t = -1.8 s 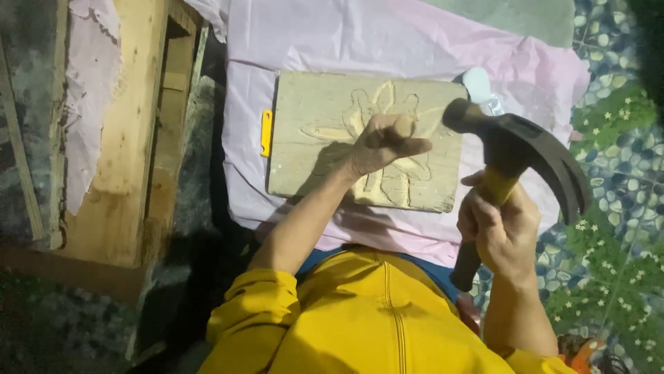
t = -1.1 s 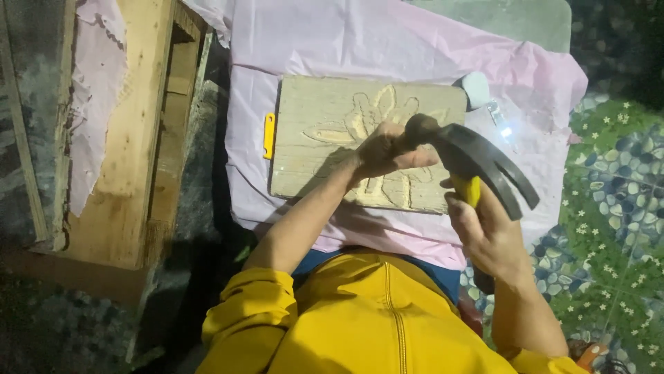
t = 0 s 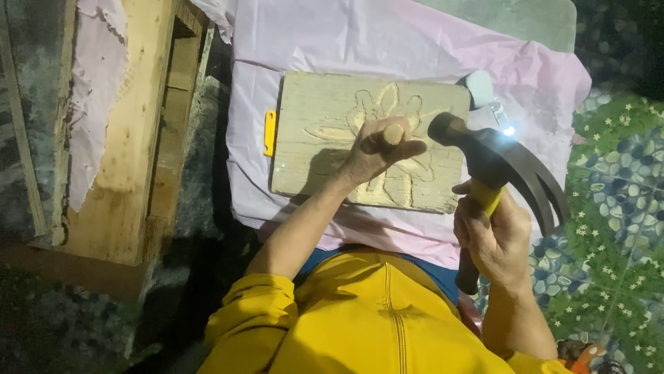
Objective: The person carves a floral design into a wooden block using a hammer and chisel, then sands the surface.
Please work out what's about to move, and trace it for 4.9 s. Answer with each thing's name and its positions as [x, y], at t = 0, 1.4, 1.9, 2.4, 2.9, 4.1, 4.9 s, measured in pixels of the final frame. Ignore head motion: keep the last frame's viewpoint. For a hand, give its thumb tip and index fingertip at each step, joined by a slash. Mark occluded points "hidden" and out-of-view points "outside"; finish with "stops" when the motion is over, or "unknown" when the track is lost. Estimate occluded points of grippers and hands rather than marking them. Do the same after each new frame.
claw hammer with yellow and black handle: [486, 194] [480, 207] [472, 202] [467, 200] [477, 200] [463, 186] [461, 178]
wooden-handled chisel: [391, 138] [386, 148] [388, 145] [366, 128] [377, 132] [369, 130] [348, 111]
left hand: [426, 145]/[401, 152] [417, 144]/[404, 159] [420, 155]/[413, 149] [405, 131]/[387, 141] [412, 134]/[395, 144] [409, 131]/[390, 142] [379, 107]/[366, 114]
right hand: [473, 212]/[455, 196] [469, 216]/[450, 196] [461, 213]/[441, 202] [455, 216]/[438, 197] [458, 215]/[441, 195] [444, 200]/[432, 179] [449, 189]/[433, 175]

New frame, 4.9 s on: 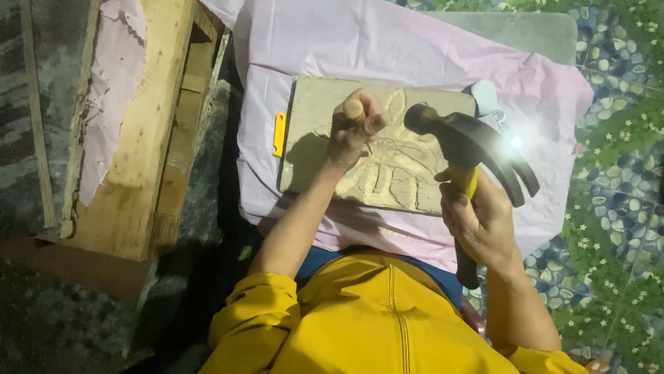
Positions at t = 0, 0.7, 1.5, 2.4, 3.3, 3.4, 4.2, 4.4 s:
claw hammer with yellow and black handle: [465, 181] [460, 181] [452, 174] [419, 159] [444, 163] [442, 163] [419, 144] [444, 142]
wooden-handled chisel: [357, 116] [362, 130] [353, 117] hidden [356, 110] [356, 111] [367, 118] [357, 106]
left hand: [387, 113]/[374, 120] [403, 126]/[383, 137] [387, 108]/[372, 121] [397, 121]/[379, 134] [384, 98]/[373, 117] [384, 99]/[375, 117] [396, 111]/[388, 119] [384, 97]/[373, 108]
right hand: [453, 190]/[438, 178] [448, 197]/[432, 181] [432, 186]/[420, 170] [406, 178]/[397, 150] [431, 182]/[421, 169] [431, 181]/[422, 167] [407, 153]/[401, 125] [428, 155]/[422, 145]

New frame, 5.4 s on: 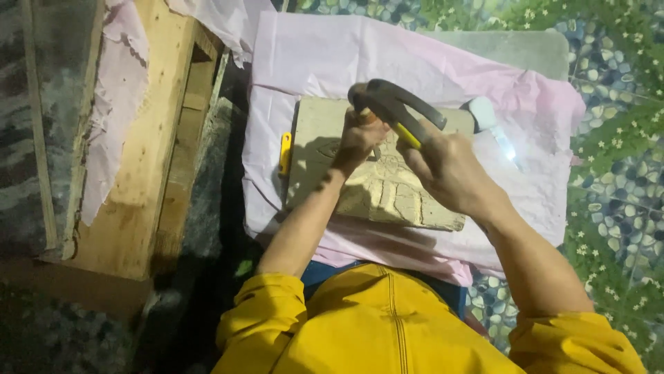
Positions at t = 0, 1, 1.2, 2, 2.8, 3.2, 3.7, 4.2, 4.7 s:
claw hammer with yellow and black handle: [410, 136] [414, 127] [427, 125] [491, 140] [467, 96] [473, 90] stops
wooden-handled chisel: [368, 121] [378, 115] [379, 113] [353, 82] [334, 99] stops
small pale blue-grey sandpaper piece: [482, 112] [482, 112] [482, 112] [482, 112] [482, 112] [488, 112] [377, 185] [352, 148] hidden
left hand: [396, 118]/[386, 125] [397, 109]/[397, 112] [409, 117]/[402, 123] [364, 94]/[350, 73] [343, 116]/[334, 89] [352, 165]/[347, 149] [395, 207]/[391, 195] [348, 169]/[346, 161] [353, 171]/[347, 165]
right hand: [397, 153]/[407, 157] [410, 140]/[405, 124] [418, 142]/[407, 119] [479, 149]/[481, 146] [500, 109]/[499, 97] [492, 132]/[487, 127] [394, 228]/[394, 199] [389, 174]/[385, 167] [387, 177]/[382, 176]

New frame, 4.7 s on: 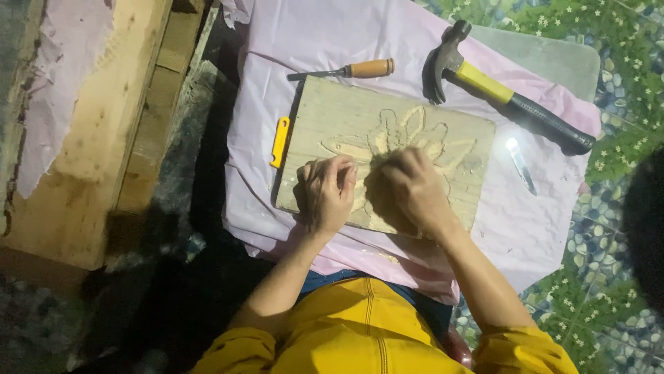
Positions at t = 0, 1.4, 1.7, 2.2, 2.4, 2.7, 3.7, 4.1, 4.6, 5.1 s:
right hand: [393, 176]/[387, 175] [412, 171]/[412, 172] [398, 166]/[398, 165] [405, 184]/[405, 185] [408, 179]/[405, 184] [413, 174]/[412, 181] [441, 147]/[441, 157] [423, 141]/[424, 158] [411, 144]/[413, 153] [392, 143]/[392, 151]

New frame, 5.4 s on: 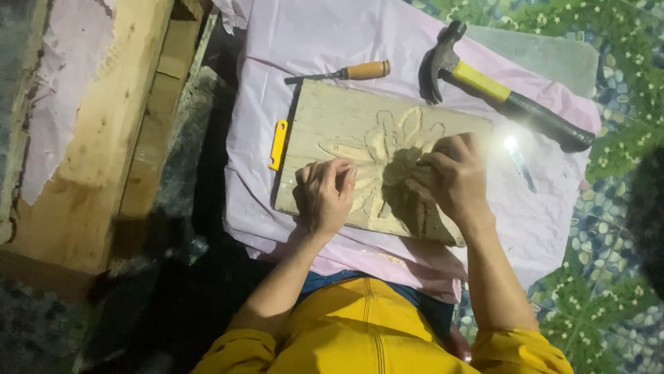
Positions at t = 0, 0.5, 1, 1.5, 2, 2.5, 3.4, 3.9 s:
right hand: [418, 165]/[418, 167] [395, 175]/[390, 178] [423, 168]/[422, 172] [422, 184]/[421, 183] [440, 190]/[432, 188] [435, 192]/[431, 196] [393, 209]/[397, 215] [390, 205]/[393, 215]

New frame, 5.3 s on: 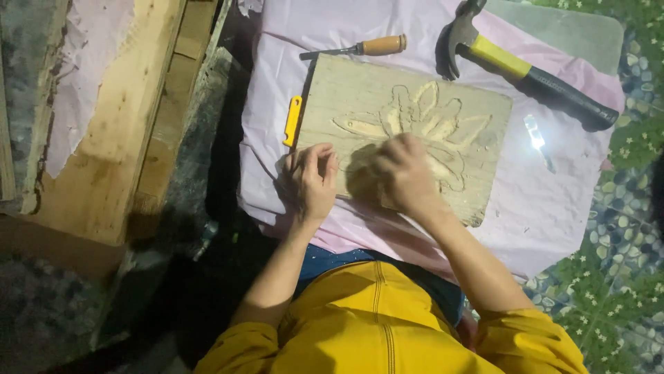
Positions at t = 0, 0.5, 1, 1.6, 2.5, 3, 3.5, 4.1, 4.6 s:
small pale blue-grey sandpaper piece: hidden hidden hidden [342, 123] [422, 96] hidden hidden hidden hidden
right hand: [378, 161]/[379, 166] [380, 154]/[384, 160] [365, 158]/[365, 159] [362, 134]/[358, 129] [423, 103]/[413, 98] [394, 121]/[394, 123] [431, 134]/[433, 134] [421, 120]/[419, 106] [426, 96]/[429, 103]

